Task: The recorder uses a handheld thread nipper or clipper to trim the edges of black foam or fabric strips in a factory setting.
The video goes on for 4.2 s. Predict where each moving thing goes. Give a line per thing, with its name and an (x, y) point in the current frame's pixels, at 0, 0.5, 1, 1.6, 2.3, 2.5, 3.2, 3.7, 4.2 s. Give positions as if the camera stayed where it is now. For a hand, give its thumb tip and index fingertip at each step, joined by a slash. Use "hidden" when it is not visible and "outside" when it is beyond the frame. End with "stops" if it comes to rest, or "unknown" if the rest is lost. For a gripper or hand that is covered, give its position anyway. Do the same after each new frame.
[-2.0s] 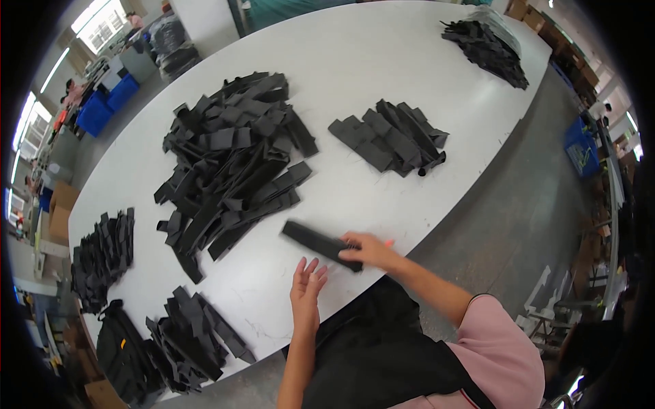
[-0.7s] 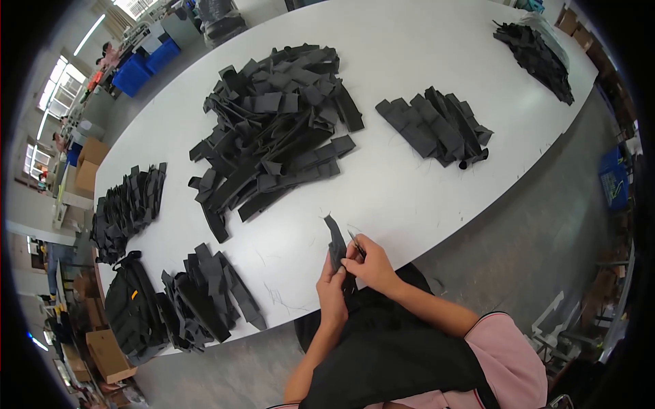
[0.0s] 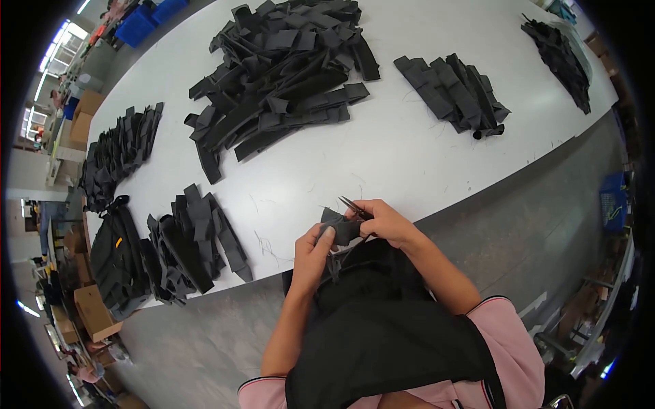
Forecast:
black padded fabric strap: (336, 240) (329, 247) (333, 252) (334, 272) (335, 276) (337, 279) (342, 281) (343, 280) (339, 221)
thread nipper with orange loop: (357, 210) (348, 236) (349, 237) (344, 254) (345, 258) (349, 262) (352, 262) (358, 266) (372, 270)
left hand: (331, 228)/(338, 229) (309, 217)/(329, 234) (313, 220)/(328, 242) (331, 233)/(340, 255) (337, 235)/(343, 259) (341, 238)/(348, 261) (349, 241)/(355, 263) (349, 245)/(352, 268) (334, 237)/(335, 233)
right hand: (358, 230)/(347, 219) (353, 241)/(345, 223) (356, 241)/(345, 228) (358, 249)/(346, 249) (359, 251)/(347, 254) (360, 264)/(348, 258) (363, 266)/(355, 262) (369, 266)/(359, 261) (362, 262)/(356, 251)

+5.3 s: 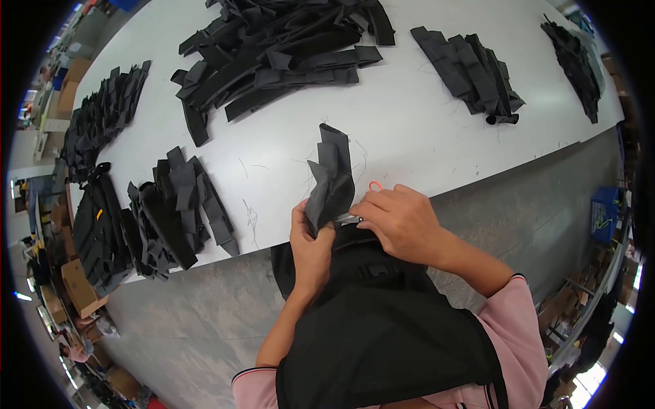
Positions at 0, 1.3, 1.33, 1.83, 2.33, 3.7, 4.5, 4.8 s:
black padded fabric strap: (331, 184) (306, 186) (306, 186) (300, 187) hidden (316, 188) (321, 198) (322, 200)
thread nipper with orange loop: (357, 219) (359, 231) (356, 231) (357, 247) (356, 246) (351, 228) (375, 225) (378, 218)
left hand: (331, 222)/(318, 198) (293, 194)/(319, 177) (293, 195)/(319, 177) (282, 195)/(307, 175) unknown
right hand: (365, 224)/(363, 214) (361, 236)/(361, 222) (360, 236)/(359, 222) (362, 251)/(359, 238) (360, 252)/(359, 238) (354, 232)/(352, 219) (376, 228)/(377, 214) (376, 224)/(378, 210)

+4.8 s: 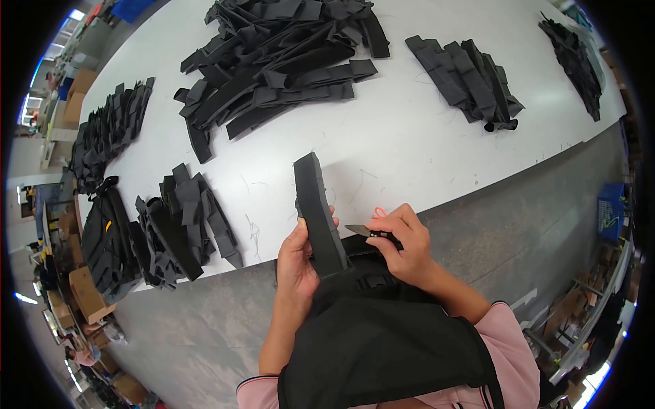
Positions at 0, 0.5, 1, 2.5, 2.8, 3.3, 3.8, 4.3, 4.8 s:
black padded fabric strap: (319, 216) (323, 218) (327, 220) (311, 229) (312, 229) (309, 229) (313, 230) (313, 229) (321, 233)
thread nipper with orange loop: (372, 233) (370, 244) (373, 248) (337, 259) (339, 260) (332, 262) (337, 259) (339, 261) (340, 264)
left hand: (301, 219)/(319, 208) (301, 217)/(323, 209) (312, 221)/(331, 217) (311, 216)/(322, 242) (314, 218)/(322, 244) (312, 219)/(321, 243) (313, 218)/(320, 245) (317, 216)/(320, 247) (326, 220)/(323, 251)
right hand: (371, 238)/(372, 225) (371, 248)/(372, 235) (377, 252)/(376, 240) (339, 264)/(336, 252) (341, 265)/(339, 252) (337, 266)/(332, 255) (339, 264)/(333, 254) (341, 265)/(340, 254) (342, 265)/(338, 255)

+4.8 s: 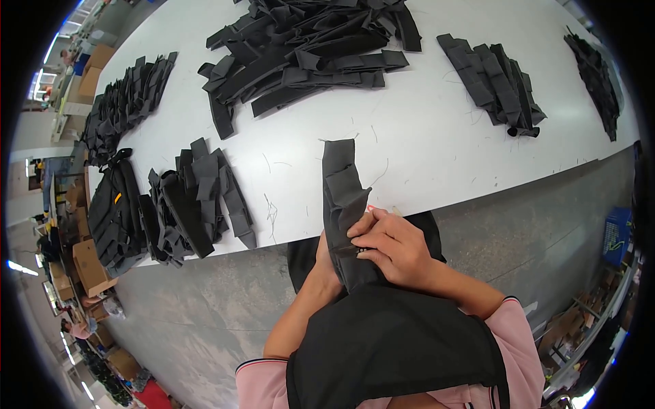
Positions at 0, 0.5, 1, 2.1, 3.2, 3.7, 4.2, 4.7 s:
black padded fabric strap: (344, 217) (344, 216) (346, 216) (349, 214) (355, 223) (356, 225) (364, 234) (360, 227)
thread nipper with orange loop: (361, 249) (369, 249) (361, 251) (386, 202) (378, 213) (377, 216) (401, 180) (391, 176)
left hand: (350, 204)/(345, 235) (351, 204)/(349, 234) (352, 207)/(351, 236) (350, 208)/(360, 205) (367, 226)/(355, 196) (369, 229)/(359, 200) (341, 206)/(375, 192) (356, 194)/(362, 170)
right hand: (363, 251)/(361, 240) (367, 253)/(367, 241) (362, 255)/(361, 243) (387, 209)/(386, 190) (384, 216)/(379, 202) (381, 218)/(377, 206) (373, 196)/(374, 189) (385, 184)/(385, 168)

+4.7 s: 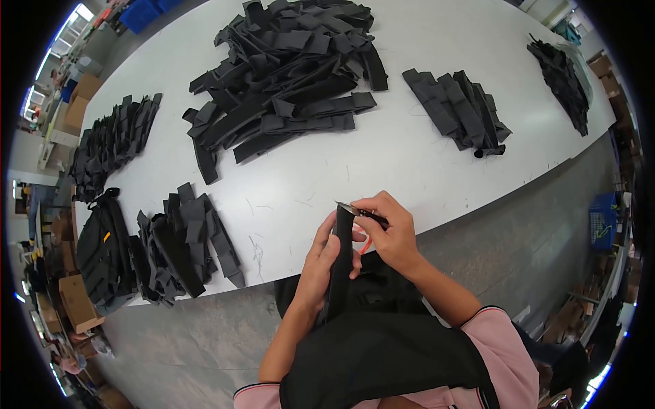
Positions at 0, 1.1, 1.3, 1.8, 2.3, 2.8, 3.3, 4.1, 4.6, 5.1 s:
black padded fabric strap: (340, 262) (329, 237) (331, 237) (339, 232) (329, 258) (332, 259) (334, 261) stops
thread nipper with orange loop: (363, 214) (372, 221) (374, 223) (359, 206) (361, 227) (357, 244) (349, 244) (347, 245) (360, 238) (357, 241)
left hand: (333, 233)/(337, 210) (344, 245)/(340, 218) (342, 247)/(340, 220) (352, 241)/(329, 203) (330, 243)/(335, 237) (333, 244)/(337, 240) (336, 246)/(339, 240) (342, 248)/(344, 244) stops
right hand: (359, 222)/(357, 207) (371, 228)/(365, 217) (373, 228)/(368, 218) (351, 214)/(348, 209) (358, 230)/(359, 219) (362, 245)/(359, 235) (355, 248)/(351, 235) (352, 249)/(350, 237) (354, 246)/(357, 234) (341, 247)/(347, 243)

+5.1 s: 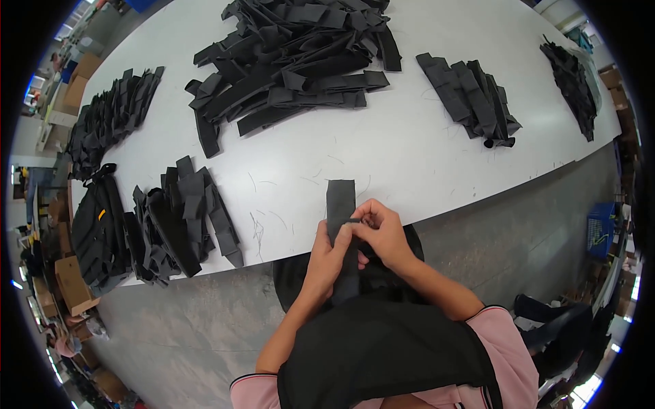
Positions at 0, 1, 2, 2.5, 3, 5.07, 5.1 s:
black padded fabric strap: (344, 243) (353, 245) (346, 244) (339, 237) (341, 234) (329, 224) (327, 225)
thread nipper with orange loop: (365, 221) (370, 230) (365, 259) (379, 210) (374, 215) (366, 235) (365, 237)
left hand: (346, 225)/(348, 225) (347, 231)/(361, 234) (344, 236)/(346, 233) (345, 241)/(346, 230) (346, 237)/(345, 228) (322, 223)/(330, 211) (321, 223)/(329, 211)
right hand: (348, 227)/(355, 223) (375, 233)/(368, 220) (362, 256)/(356, 247) (366, 223)/(368, 209) (374, 220)/(374, 204) (366, 237)/(364, 223) (366, 239)/(364, 225)

